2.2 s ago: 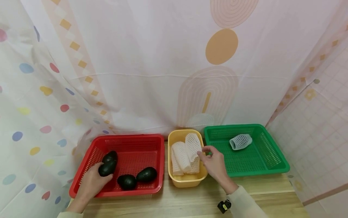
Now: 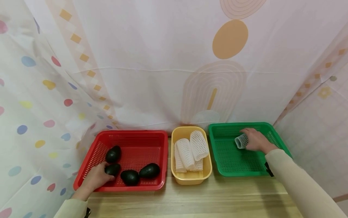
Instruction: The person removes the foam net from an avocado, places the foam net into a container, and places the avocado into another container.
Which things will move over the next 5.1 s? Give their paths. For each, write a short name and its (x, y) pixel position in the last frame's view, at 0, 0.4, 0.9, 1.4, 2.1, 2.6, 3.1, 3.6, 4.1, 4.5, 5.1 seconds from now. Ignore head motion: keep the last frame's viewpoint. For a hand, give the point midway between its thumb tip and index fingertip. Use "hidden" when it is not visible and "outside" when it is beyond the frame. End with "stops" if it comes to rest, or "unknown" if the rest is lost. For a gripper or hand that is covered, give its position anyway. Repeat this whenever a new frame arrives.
dark green avocado: (245, 140) (244, 141) (244, 142) (245, 143) (248, 142) (248, 140) (251, 141) (247, 148) (237, 157) (228, 168) (216, 182)
white foam net sleeve: (243, 141) (243, 142) (243, 143) (243, 143) (247, 142) (247, 140) (249, 140) (245, 148) (235, 156) (226, 167) (215, 182)
left hand: (105, 170) (106, 170) (106, 170) (105, 170) (105, 169) (106, 163) (112, 156) (123, 160) (138, 167) (147, 172) (158, 181)
right hand: (235, 138) (237, 138) (237, 139) (237, 140) (240, 142) (240, 141) (243, 141) (238, 148) (228, 156) (219, 166) (208, 180)

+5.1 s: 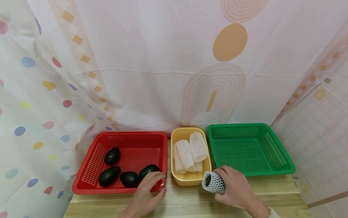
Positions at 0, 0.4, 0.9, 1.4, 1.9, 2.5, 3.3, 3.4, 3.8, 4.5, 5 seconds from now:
dark green avocado: (216, 183) (209, 194) (203, 199) (198, 202) (195, 203) (195, 200) (189, 203) (189, 204) (187, 205) (182, 204) (175, 204)
white foam net sleeve: (215, 183) (208, 194) (202, 199) (197, 202) (195, 203) (198, 200) (195, 203) (195, 203) (196, 203) (201, 202) (203, 198)
left hand: (159, 182) (166, 189) (173, 197) (179, 201) (180, 201) (181, 199) (181, 202) (182, 202) (179, 202) (177, 201) (171, 201)
right hand: (208, 181) (201, 191) (195, 197) (190, 200) (187, 199) (191, 198) (192, 201) (191, 201) (194, 201) (200, 198) (203, 198)

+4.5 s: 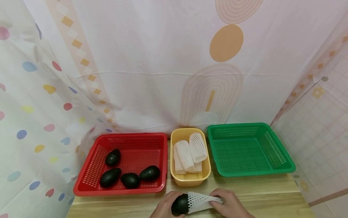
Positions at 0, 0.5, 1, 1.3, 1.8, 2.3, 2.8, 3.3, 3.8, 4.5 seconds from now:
dark green avocado: (183, 204) (176, 204) (168, 199) (161, 190) (152, 178) (145, 166) (138, 159) (133, 155) (134, 155) (136, 159)
white foam net sleeve: (202, 202) (204, 198) (202, 196) (202, 191) (203, 177) (200, 161) (199, 151) (194, 149) (192, 145) (178, 155)
left hand: (178, 202) (172, 202) (164, 198) (157, 189) (148, 175) (140, 164) (134, 157) (128, 153) (129, 153) (130, 157)
right hand: (200, 199) (203, 198) (202, 197) (204, 193) (203, 178) (200, 163) (197, 153) (192, 149) (189, 145) (187, 150)

